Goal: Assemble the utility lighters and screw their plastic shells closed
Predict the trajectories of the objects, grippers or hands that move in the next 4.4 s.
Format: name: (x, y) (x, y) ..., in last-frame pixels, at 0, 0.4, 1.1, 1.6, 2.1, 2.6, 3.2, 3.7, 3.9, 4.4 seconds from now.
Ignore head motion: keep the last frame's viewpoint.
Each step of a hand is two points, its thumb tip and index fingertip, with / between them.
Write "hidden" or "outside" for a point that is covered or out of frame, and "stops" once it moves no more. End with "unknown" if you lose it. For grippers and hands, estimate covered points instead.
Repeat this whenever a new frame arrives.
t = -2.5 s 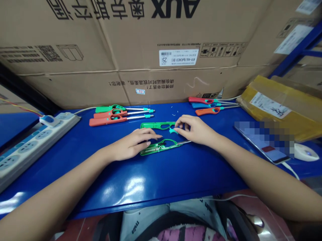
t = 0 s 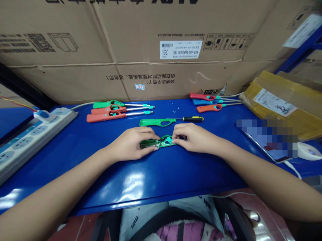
small teal trigger piece: (168, 140) (169, 141) (167, 141) (166, 140) (167, 141) (165, 142) (162, 144) stops
left hand: (156, 148)/(161, 141) (157, 149)/(162, 143) (157, 149)/(162, 143) (157, 147)/(161, 142) (158, 147)/(162, 142) (160, 149)/(164, 135) (163, 148)/(164, 141) (162, 147)/(167, 141) (162, 147)/(166, 144) (161, 147)/(164, 143)
right hand: (173, 141)/(175, 144) (175, 140)/(176, 144) (172, 141)/(175, 143) (170, 140)/(173, 142) (173, 136)/(172, 137) (170, 146)/(169, 139) (169, 150)/(167, 143) (168, 149)/(168, 142) (168, 149)/(168, 143) (169, 147)/(165, 137)

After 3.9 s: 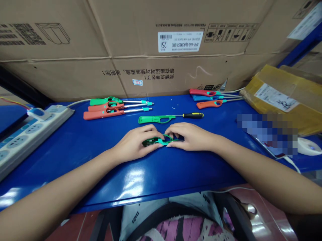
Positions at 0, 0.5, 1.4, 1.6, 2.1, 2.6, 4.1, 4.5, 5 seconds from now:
left hand: (162, 144)/(165, 141) (161, 144)/(163, 140) (156, 139)/(165, 132) (156, 138)/(165, 132) (154, 138)/(166, 133) (156, 137)/(160, 140) (155, 137)/(160, 140) (154, 145)/(159, 141) (156, 144)/(156, 142)
right hand: (168, 147)/(167, 140) (168, 144)/(164, 134) (164, 139)/(164, 142) (164, 139)/(164, 144) (164, 140)/(164, 145) (164, 140)/(164, 146) (163, 140)/(165, 144) (164, 140)/(164, 144) (165, 138)/(166, 143)

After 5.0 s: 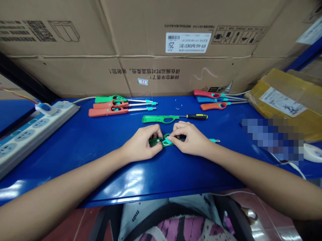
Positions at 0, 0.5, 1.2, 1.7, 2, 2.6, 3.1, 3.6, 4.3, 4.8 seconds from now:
open green lighter body with metal nozzle: (165, 141) (165, 140) (164, 138) (164, 139) (165, 138) (165, 139) (166, 136) (168, 135) (170, 134) (168, 132)
small teal trigger piece: (168, 140) (168, 139) (165, 138) (165, 139) (165, 137) (165, 138) (171, 134) (173, 134) (172, 132) (167, 130)
left hand: (160, 144)/(160, 141) (160, 142)/(160, 141) (159, 141)/(159, 139) (161, 138)/(164, 135) (166, 138)/(166, 135) (166, 141)/(167, 138) (156, 137)/(164, 132) (154, 133)/(160, 130) (157, 135)/(166, 131) (153, 133)/(163, 132)
right hand: (169, 138)/(169, 143) (169, 137)/(173, 146) (167, 142)/(167, 141) (168, 144)/(169, 140) (169, 142)/(171, 137) (169, 143)/(170, 141) (176, 135)/(172, 128) (178, 135)/(172, 128) (194, 138)/(193, 136) (189, 130)/(180, 133)

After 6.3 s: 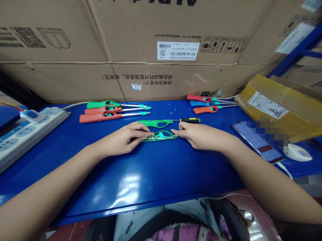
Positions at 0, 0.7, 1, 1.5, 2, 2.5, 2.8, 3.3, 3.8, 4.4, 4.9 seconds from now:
open green lighter body with metal nozzle: (161, 137) (161, 136) (161, 136) (161, 137) (162, 138) (162, 140) stops
small teal trigger piece: (161, 135) (161, 134) (160, 134) (161, 134) (162, 136) (165, 138) (167, 139) (167, 140) (168, 141) (167, 140) (166, 138)
left hand: (146, 138)/(155, 138) (145, 137)/(155, 138) (145, 137)/(155, 138) (145, 138)/(155, 138) (146, 139)/(156, 140) (149, 141)/(159, 140) (151, 144)/(161, 143) (152, 145)/(162, 144) (153, 145)/(164, 144) (147, 145)/(159, 141) (148, 147)/(160, 140)
right hand: (187, 134)/(171, 133) (177, 134)/(180, 139) (178, 136)/(180, 139) (179, 137)/(178, 140) (181, 137)/(183, 142) (176, 141)/(181, 140) (173, 137)/(174, 135) (171, 141)/(174, 141) (168, 140)/(167, 136) (172, 144)/(169, 143) (170, 142)/(168, 139)

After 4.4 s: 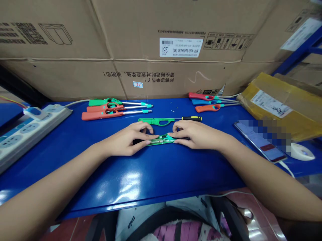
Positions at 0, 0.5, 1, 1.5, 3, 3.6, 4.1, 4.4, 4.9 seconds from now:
left hand: (149, 142)/(161, 139) (150, 144)/(162, 138) (158, 154)/(172, 142) (158, 154)/(172, 142) (163, 155)/(173, 143) stops
right hand: (174, 142)/(170, 141) (172, 140)/(170, 137) (175, 138)/(175, 140) (177, 138)/(176, 140) (176, 137)/(177, 139) (178, 138)/(178, 143) (181, 138)/(180, 142) (182, 138)/(180, 142) (176, 139)/(176, 142)

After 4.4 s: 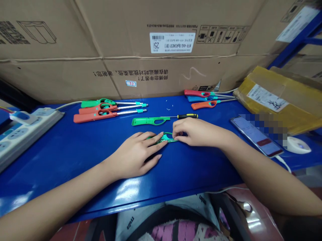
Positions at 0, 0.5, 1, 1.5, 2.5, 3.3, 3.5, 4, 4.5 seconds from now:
green plastic shell half: (150, 121) (150, 121) (150, 121) (150, 121) (156, 125) (160, 134) (160, 133) (159, 136) (160, 139)
left hand: (160, 155)/(168, 143) (160, 155)/(168, 143) (160, 155)/(168, 142) (151, 138)/(158, 131) (150, 133)/(151, 124) (144, 140)/(153, 128) (141, 131)/(151, 128) (146, 144)/(152, 137) (147, 148)/(152, 140)
right hand: (177, 137)/(176, 141) (172, 138)/(172, 142) (171, 139)/(175, 143) (171, 134)/(172, 139) (167, 128)/(161, 114) (169, 135)/(164, 126) (168, 136)/(164, 128) (167, 140)/(165, 133) (169, 144)/(167, 135)

